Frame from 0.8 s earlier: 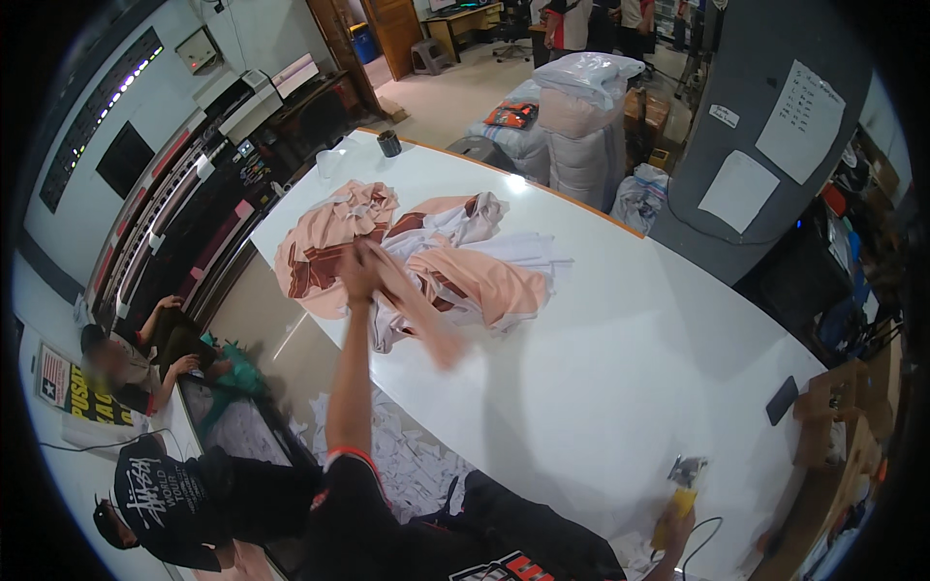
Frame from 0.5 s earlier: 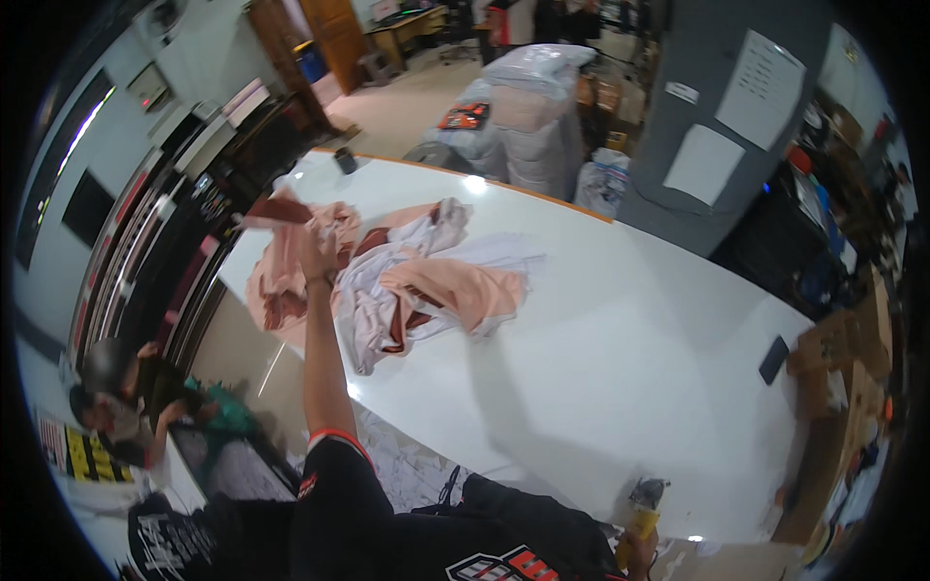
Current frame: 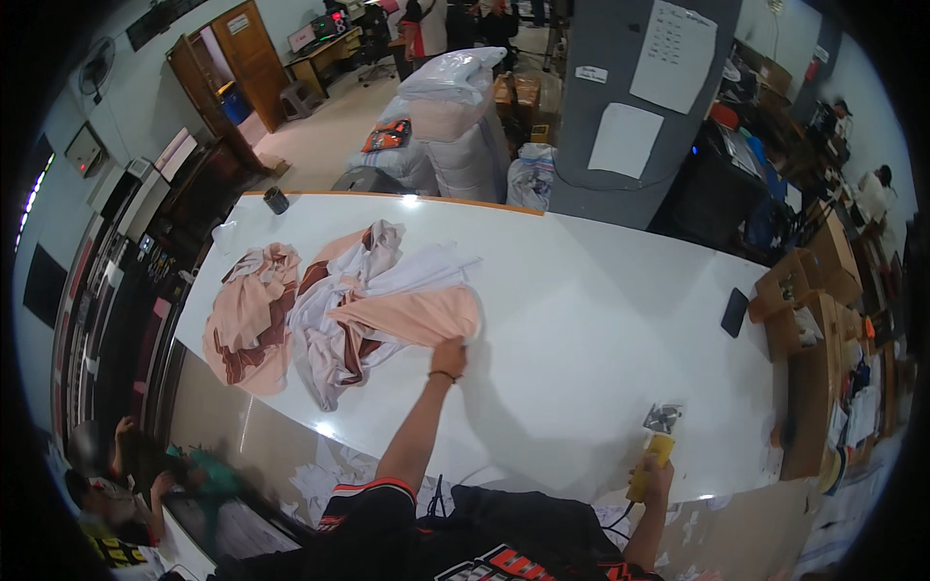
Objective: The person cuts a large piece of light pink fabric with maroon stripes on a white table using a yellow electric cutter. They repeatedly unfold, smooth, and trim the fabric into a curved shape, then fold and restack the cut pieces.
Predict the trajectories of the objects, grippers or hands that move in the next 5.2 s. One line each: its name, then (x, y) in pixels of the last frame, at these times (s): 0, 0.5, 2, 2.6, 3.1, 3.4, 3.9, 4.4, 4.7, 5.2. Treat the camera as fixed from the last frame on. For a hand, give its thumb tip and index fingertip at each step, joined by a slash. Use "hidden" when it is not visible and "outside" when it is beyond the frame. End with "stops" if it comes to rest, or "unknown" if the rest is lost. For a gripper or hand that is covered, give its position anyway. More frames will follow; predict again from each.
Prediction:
yellow electric fabric cutter: (655, 452) (700, 415) (701, 410) (701, 410) (701, 409) (694, 417) (664, 471) (651, 486) (653, 475) (655, 459)
pink fabric piece with maroon stripes: (414, 315) (583, 437) (600, 406) (577, 355) (562, 385) stops
left hand: (468, 349)/(464, 345) (539, 441)/(541, 429) (499, 433)/(502, 400) (499, 418)/(495, 397) (450, 453)/(442, 415) (472, 457)/(450, 408) (438, 469)/(413, 416) (434, 457)/(405, 413) (437, 450)/(403, 414) (437, 447)/(402, 415)
right hand: (649, 458)/(649, 457) (695, 416)/(695, 419) (690, 307)/(693, 304) (631, 375)/(646, 355) (690, 409)/(701, 414) (683, 416)/(690, 419) (643, 490)/(663, 478) (628, 506)/(651, 496) (632, 494)/(657, 483) (633, 478)/(658, 468)

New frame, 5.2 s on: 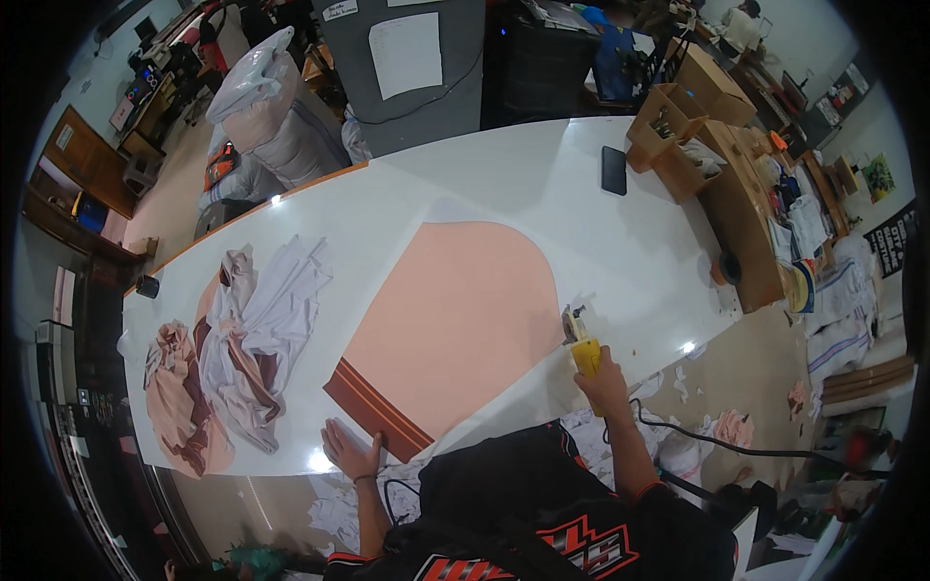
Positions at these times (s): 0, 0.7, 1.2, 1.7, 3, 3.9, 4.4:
yellow electric fabric cutter: (584, 353) (579, 286) (565, 248) (535, 217) (444, 194) (615, 302) (618, 300)
pink fabric piece with maroon stripes: (448, 331) (448, 331) (448, 331) (448, 331) (440, 322) (378, 358) (225, 392)
left hand: (379, 435)/(331, 422) (378, 437)/(331, 424) (375, 461)/(339, 455) (392, 482)/(358, 479) (402, 434)/(365, 431) (277, 389)/(278, 385) (144, 371)/(149, 370)
right hand: (579, 377)/(601, 355) (578, 315)/(594, 290) (575, 280)/(580, 248) (555, 247)/(547, 216) (465, 223)/(467, 197) (615, 299)/(616, 304) (614, 298)/(624, 300)

